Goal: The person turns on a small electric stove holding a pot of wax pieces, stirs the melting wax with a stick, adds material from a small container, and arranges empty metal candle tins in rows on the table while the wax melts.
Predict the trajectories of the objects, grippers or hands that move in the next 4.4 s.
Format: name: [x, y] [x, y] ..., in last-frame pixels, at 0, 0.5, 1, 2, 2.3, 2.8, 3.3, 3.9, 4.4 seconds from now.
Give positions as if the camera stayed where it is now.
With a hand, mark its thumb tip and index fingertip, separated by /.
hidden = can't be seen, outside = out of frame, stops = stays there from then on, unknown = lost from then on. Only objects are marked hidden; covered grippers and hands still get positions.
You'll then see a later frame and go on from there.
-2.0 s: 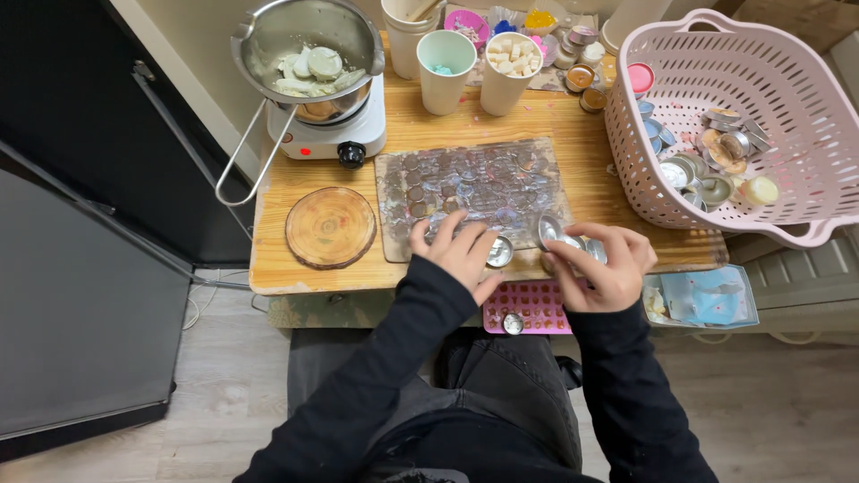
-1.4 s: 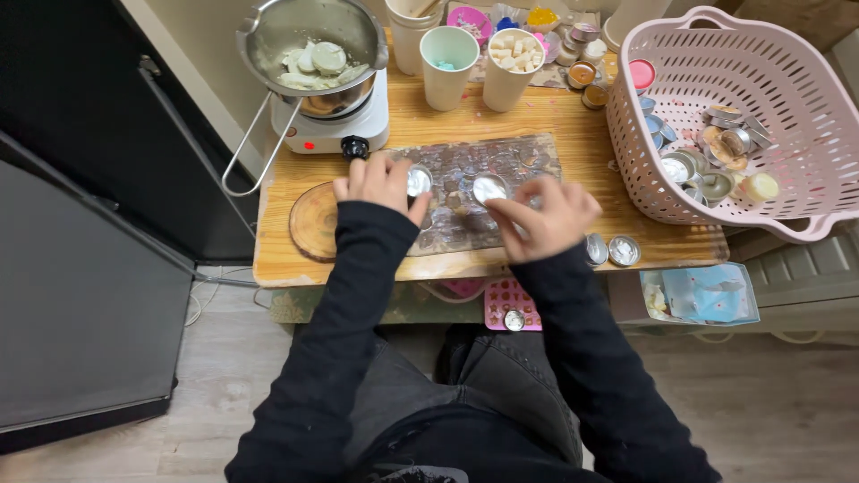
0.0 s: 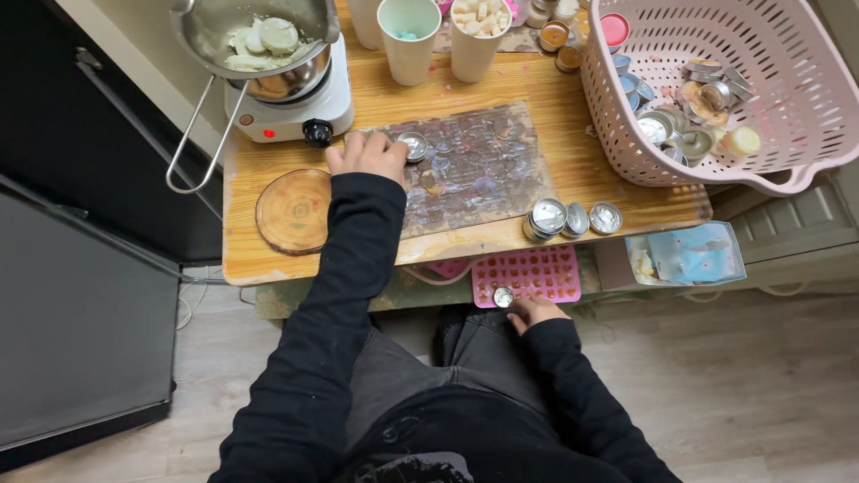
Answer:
small metal candle tin: [503, 297] [512, 291] [495, 291] [441, 155] stops
small metal candle tin: hidden hidden hidden hidden hidden [523, 236] [485, 161] [484, 163] [471, 153]
small metal candle tin: [548, 215] [548, 215] [548, 215] [548, 215] [548, 215] [535, 227] [501, 147] [515, 148] [503, 156]
left hand: [391, 160]/[399, 157] [399, 168]/[403, 152] [400, 175]/[398, 157] [394, 180]/[387, 161] stops
right hand: [510, 315]/[513, 306] [513, 300]/[517, 294] [523, 302]/[518, 296] [464, 176]/[459, 163] [558, 168]/[563, 152] [535, 249]/[541, 233] [497, 169]/[504, 158] [512, 165]/[524, 156] [497, 175]/[505, 167]

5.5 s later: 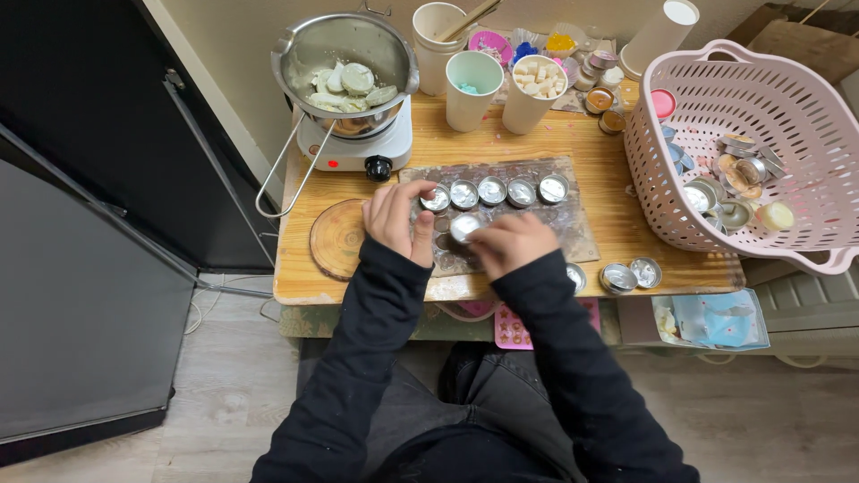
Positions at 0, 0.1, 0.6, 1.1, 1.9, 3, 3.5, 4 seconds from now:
small metal candle tin: [464, 229] [451, 231] [444, 232] [446, 231] [442, 232] stops
small metal candle tin: [573, 278] [573, 278] [570, 275] [567, 273] [469, 222] stops
small metal candle tin: [619, 275] [619, 275] [619, 275] [619, 275] [619, 275] [517, 231] [502, 225] [502, 225]
small metal candle tin: [612, 282] [612, 282] [612, 282] [612, 282] [612, 282] [612, 282] [611, 278] [541, 228]
left hand: [434, 208]/[430, 187] [435, 208]/[431, 188] [438, 208]/[433, 190] [462, 229]/[447, 211] [454, 242]/[447, 212] stops
right hand: [478, 245]/[477, 238] [461, 248]/[461, 241] [519, 249]/[523, 230] [563, 292]/[572, 287] [479, 244]/[469, 231] [521, 245]/[523, 237] [589, 277]/[608, 264] [540, 242]/[551, 237]

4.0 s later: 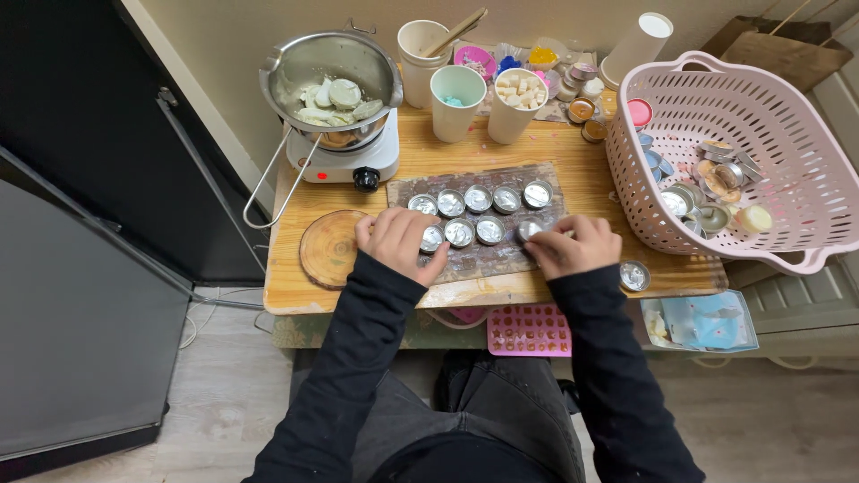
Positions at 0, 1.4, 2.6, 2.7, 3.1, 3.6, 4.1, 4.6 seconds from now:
wooden stirring stick: hidden hidden hidden hidden [451, 38] [451, 38] [423, 37] [420, 14]
left hand: [443, 244]/[434, 221] [627, 386]/[589, 349] [586, 78]/[567, 69] [583, 46]/[565, 39] [604, 157]/[600, 142] [430, 299]/[419, 292] [167, 192]/[165, 191] [115, 141]/[118, 144]
right hand: [529, 246]/[539, 240] [560, 126]/[564, 115] outside outside outside [475, 81]/[471, 54] [418, 0]/outside outside

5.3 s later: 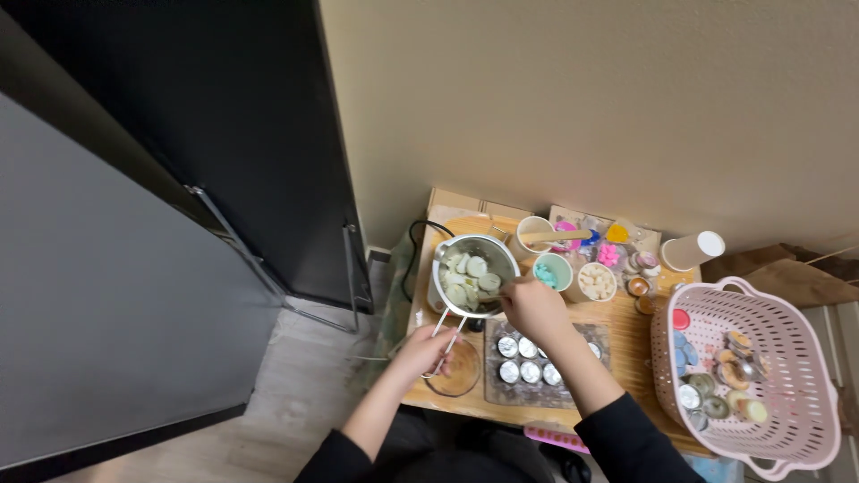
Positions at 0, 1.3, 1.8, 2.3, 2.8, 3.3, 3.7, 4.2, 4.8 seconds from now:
wooden stirring stick: [494, 298] [487, 285] [492, 277] [491, 295] [475, 269] [475, 279] [481, 263] [487, 278] [494, 278]
right hand: [501, 296]/[505, 296] [507, 279]/[507, 279] [511, 265]/[506, 260] [510, 289]/[509, 287] [493, 266]/[490, 264] [490, 277]/[484, 273] [498, 265]/[491, 259] [500, 270]/[497, 268] [513, 276]/[511, 273]

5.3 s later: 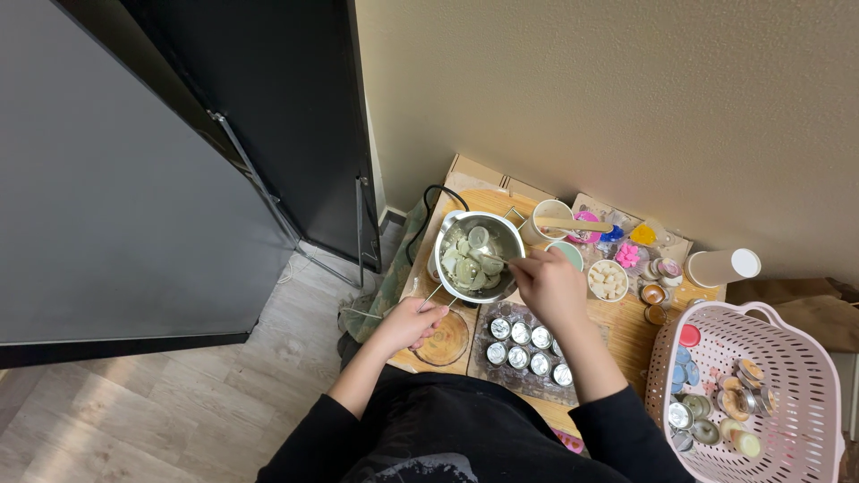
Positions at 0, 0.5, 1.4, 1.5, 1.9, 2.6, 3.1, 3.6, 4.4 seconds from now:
wooden stirring stick: [498, 259] [494, 274] [470, 273] [481, 273] [499, 261] [491, 265] [478, 262] [476, 265] [487, 262]
right hand: [513, 269]/[515, 270] [507, 275]/[508, 273] [490, 279]/[493, 279] [491, 276]/[495, 276] [505, 268]/[502, 264] [506, 264]/[505, 262] [491, 274]/[494, 273] [490, 273]/[492, 272] [500, 270]/[502, 268]

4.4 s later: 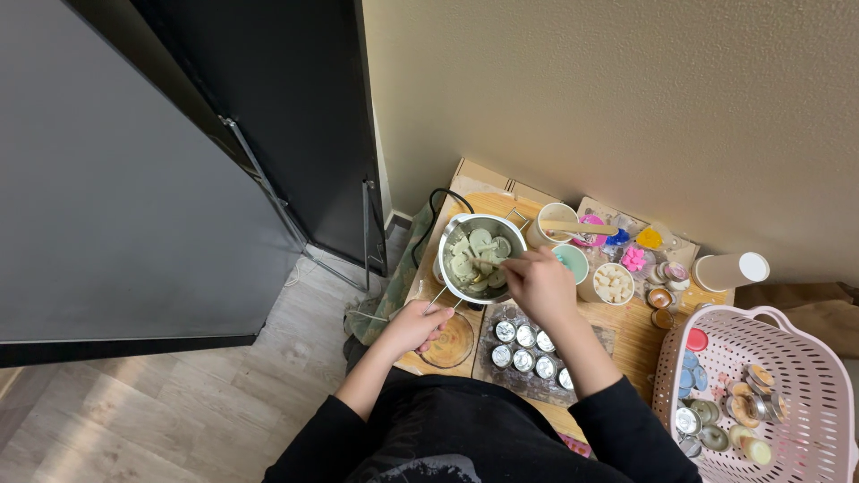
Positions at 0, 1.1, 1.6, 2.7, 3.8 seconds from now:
wooden stirring stick: [491, 263] [505, 262] [507, 264] [507, 256] [503, 267]
right hand: [505, 272]/[506, 270] [515, 275]/[518, 274] [529, 268]/[530, 263] [520, 265]/[523, 263] [516, 272]/[519, 274]

